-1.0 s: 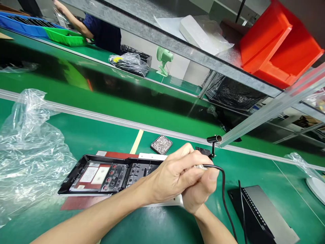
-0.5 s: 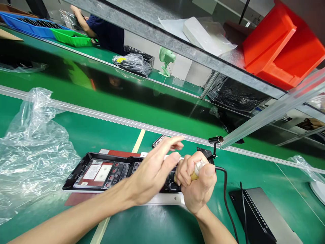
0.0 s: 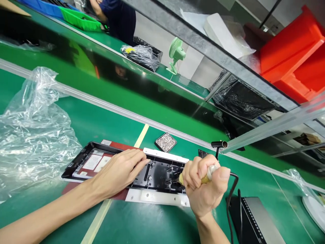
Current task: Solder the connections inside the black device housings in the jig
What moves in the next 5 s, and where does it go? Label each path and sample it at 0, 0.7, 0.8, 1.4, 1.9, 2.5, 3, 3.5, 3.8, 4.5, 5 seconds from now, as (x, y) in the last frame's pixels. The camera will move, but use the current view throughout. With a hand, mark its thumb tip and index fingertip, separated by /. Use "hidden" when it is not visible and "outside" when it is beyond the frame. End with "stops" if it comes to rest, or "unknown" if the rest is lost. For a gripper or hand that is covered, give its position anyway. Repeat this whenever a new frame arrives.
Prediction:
yellow-handled soldering iron: (200, 177) (191, 177) (192, 177) (191, 178) stops
right hand: (228, 164)/(202, 179) (226, 165)/(201, 182) (226, 165)/(202, 182) (227, 166)/(202, 182) (226, 167)/(203, 182) (224, 168)/(202, 184) (226, 171)/(200, 184) stops

